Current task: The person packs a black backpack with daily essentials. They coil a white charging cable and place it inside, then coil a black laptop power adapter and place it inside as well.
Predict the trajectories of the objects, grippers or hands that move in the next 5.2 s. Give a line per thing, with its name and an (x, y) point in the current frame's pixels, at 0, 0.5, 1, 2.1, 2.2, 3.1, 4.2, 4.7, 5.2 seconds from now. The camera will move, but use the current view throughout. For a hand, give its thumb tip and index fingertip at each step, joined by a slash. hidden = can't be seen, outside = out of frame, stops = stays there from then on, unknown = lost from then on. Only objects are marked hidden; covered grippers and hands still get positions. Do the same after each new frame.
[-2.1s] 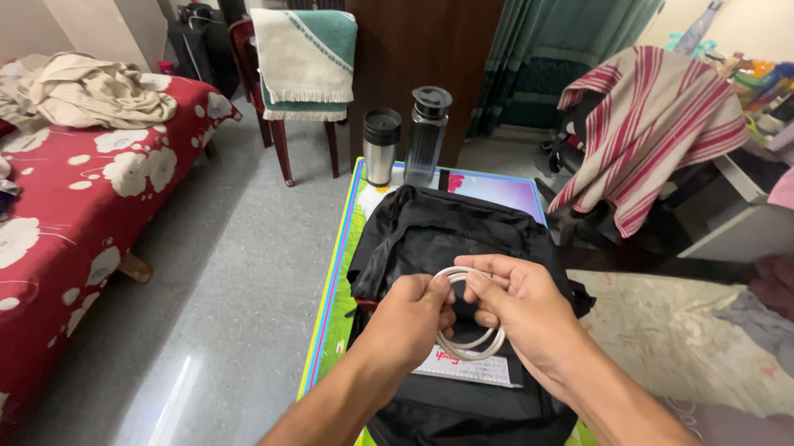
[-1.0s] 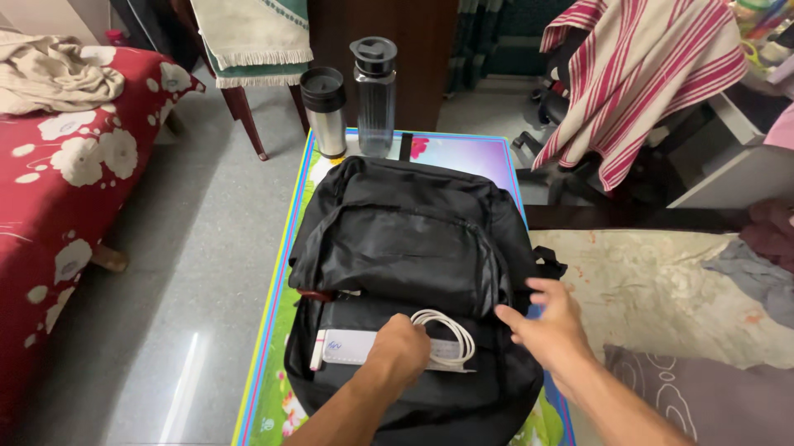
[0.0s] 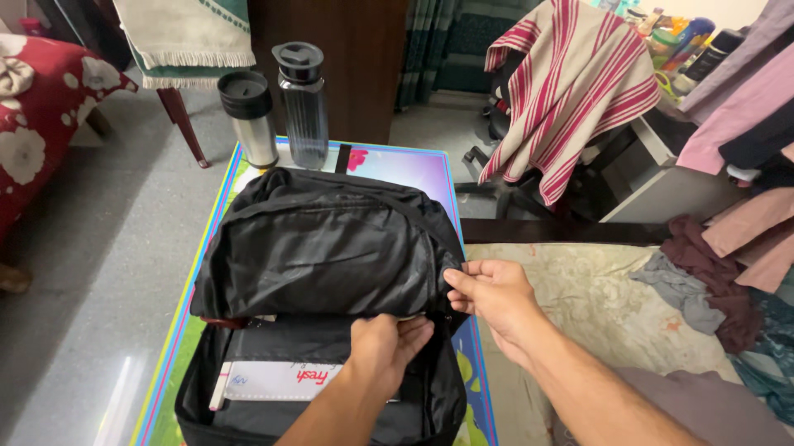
left hand: (398, 316)/(414, 313) (412, 326)/(420, 333) (383, 357)/(389, 344) outside outside outside outside outside outside
right hand: (451, 274)/(450, 277) (448, 276)/(449, 277) (455, 315)/(457, 295) outside outside outside outside outside outside

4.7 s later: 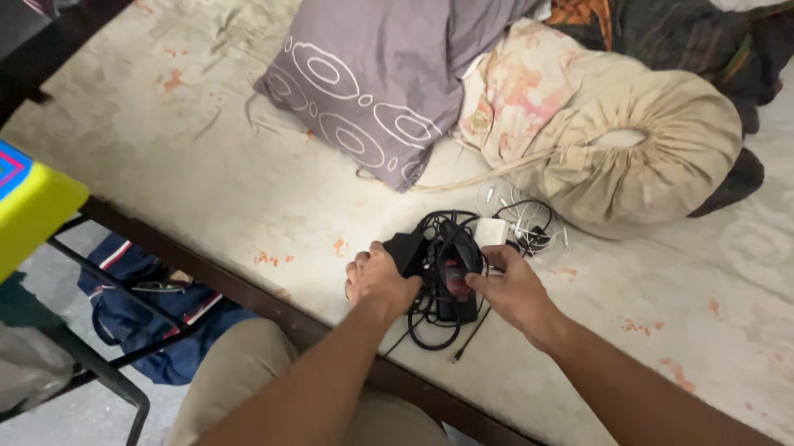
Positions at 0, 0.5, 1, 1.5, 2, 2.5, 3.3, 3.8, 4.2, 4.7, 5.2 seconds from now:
black laptop power adapter brick: (401, 254) (398, 263) (442, 217) (464, 88) outside hidden hidden hidden hidden hidden outside
black power cord with three-pin plug: (437, 242) (437, 242) (530, 158) outside outside hidden outside outside hidden outside outside
left hand: (418, 284)/(381, 252) (408, 303)/(385, 286) (458, 267)/(433, 254) (458, 169)/(464, 135) outside unknown
right hand: (471, 275)/(482, 253) (488, 296)/(500, 267) (479, 255)/(478, 250) (544, 93)/(542, 90) outside outside outside/(501, 42) outside outside outside/(445, 34) outside

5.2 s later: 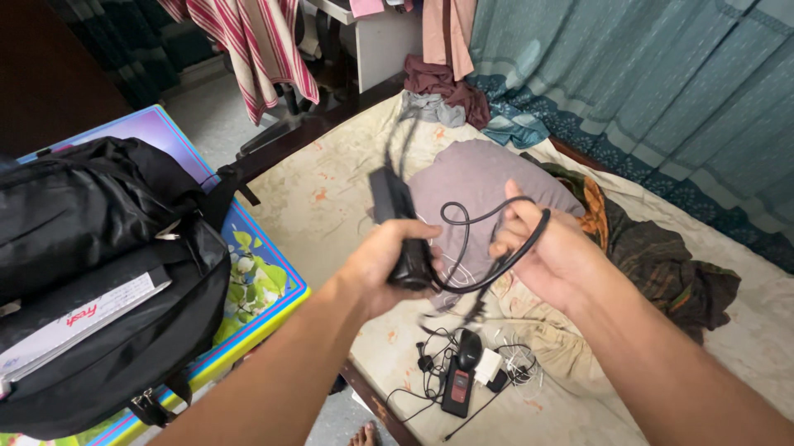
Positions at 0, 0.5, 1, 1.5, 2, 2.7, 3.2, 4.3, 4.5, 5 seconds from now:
black laptop power adapter brick: (401, 229) (437, 244) (398, 199) (331, 217) (329, 203) (350, 195) (321, 172) (271, 185) (331, 181) (374, 213)
black power cord with three-pin plug: (527, 242) (536, 223) (490, 140) (416, 143) (411, 126) (454, 144) (427, 128) (378, 154) (442, 158) (465, 124)
left hand: (435, 229)/(434, 241) (460, 228)/(480, 246) (409, 174)/(430, 196) (338, 189)/(363, 207) (330, 176)/(355, 192) (356, 168)/(383, 186) (334, 147)/(349, 145) (279, 160)/(308, 161) (344, 165)/(366, 166) (376, 183)/(413, 201)
right hand: (511, 188)/(522, 218) (504, 153)/(502, 161) (461, 306)/(436, 264) (457, 268)/(467, 254) (483, 267)/(484, 238) (543, 203)/(532, 210) (577, 235)/(587, 253) (594, 127)/(597, 153) (564, 65)/(552, 92) (527, 23)/(531, 23)

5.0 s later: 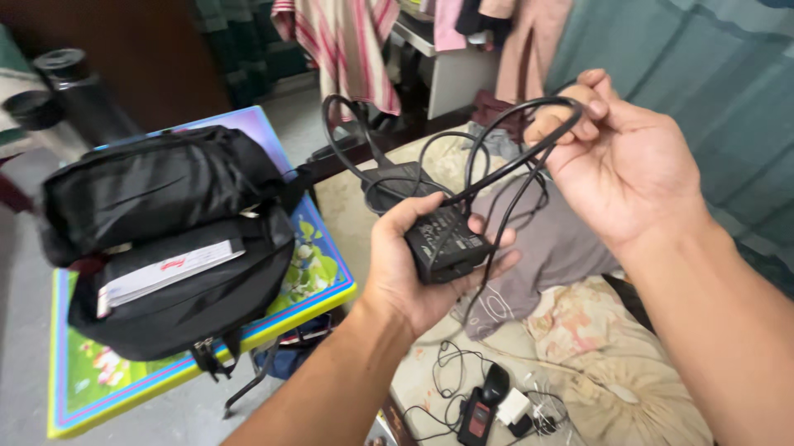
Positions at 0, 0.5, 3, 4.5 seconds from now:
black laptop power adapter brick: (426, 221) (318, 199) hidden (114, 222)
black power cord with three-pin plug: (521, 155) (416, 137) (244, 152) (178, 177)
left hand: (432, 195)/(462, 216) (329, 164)/(360, 185) unknown
right hand: (592, 75)/(594, 75) (431, 134)/(417, 141) (216, 192)/(234, 219) (175, 172)/(186, 175)

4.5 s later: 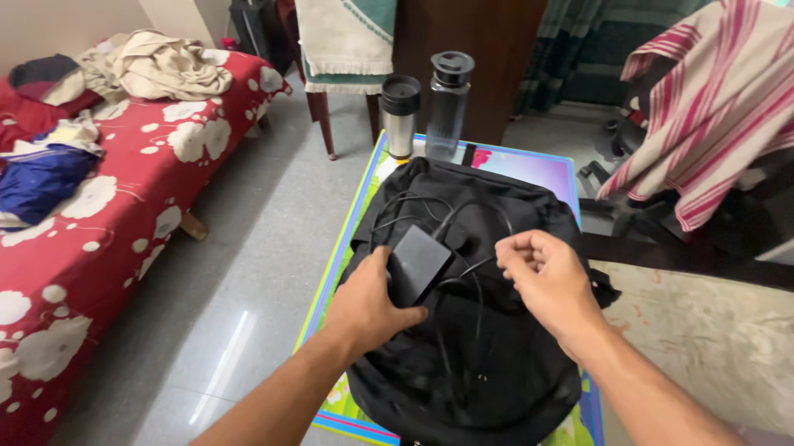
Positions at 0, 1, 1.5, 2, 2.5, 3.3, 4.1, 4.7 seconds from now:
black laptop power adapter brick: (416, 265) (405, 241) (411, 243) (418, 254) (419, 260) (364, 261) (240, 202) (245, 223)
black power cord with three-pin plug: (496, 254) (472, 287) (478, 293) (480, 304) (483, 314) (496, 299) (481, 248) (503, 329)
left hand: (421, 315)/(387, 259) (378, 286)/(386, 214) (385, 288)/(397, 214) (392, 301)/(402, 229) (394, 307)/(403, 233) (374, 273)/(370, 257) (253, 203)/(258, 215) (248, 221)/(264, 232)
right hand: (500, 252)/(502, 254) (455, 222)/(452, 231) (465, 225)/(462, 236) (466, 232)/(463, 246) (475, 236)/(473, 252) (510, 252)/(514, 255) (512, 229)/(517, 236) (542, 270)/(563, 262)

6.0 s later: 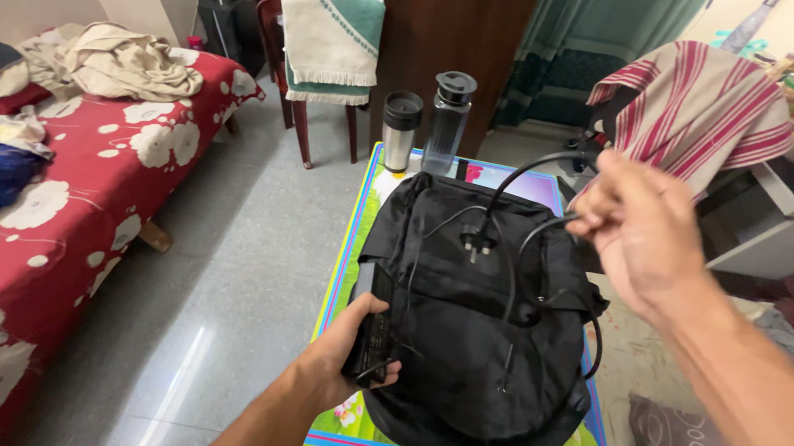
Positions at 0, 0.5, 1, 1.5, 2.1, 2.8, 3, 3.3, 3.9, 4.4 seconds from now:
black laptop power adapter brick: (370, 322) (426, 263) (436, 279) (348, 292) (327, 310) (396, 293) (405, 291) (406, 274) (398, 263) (391, 244)
black power cord with three-pin plug: (536, 225) (542, 230) (575, 257) (539, 227) (446, 232) (500, 275) (504, 272) (452, 197) (460, 226) (460, 226)
left hand: (383, 302)/(388, 334) (417, 233)/(456, 242) (429, 254)/(478, 268) (338, 273)/(389, 272) (322, 295)/(372, 290) (398, 281)/(437, 284) (410, 278)/(446, 282) (408, 261)/(445, 263) (391, 243)/(443, 249) (381, 224)/(431, 233)
right hand: (605, 163)/(613, 204) (595, 170)/(629, 207) (641, 179)/(670, 206) (584, 175)/(580, 191) (447, 254)/(462, 212) (551, 309)/(546, 272) (536, 274)/(537, 262) (496, 220)/(496, 194) (491, 258)/(497, 232) (455, 279)/(430, 266)

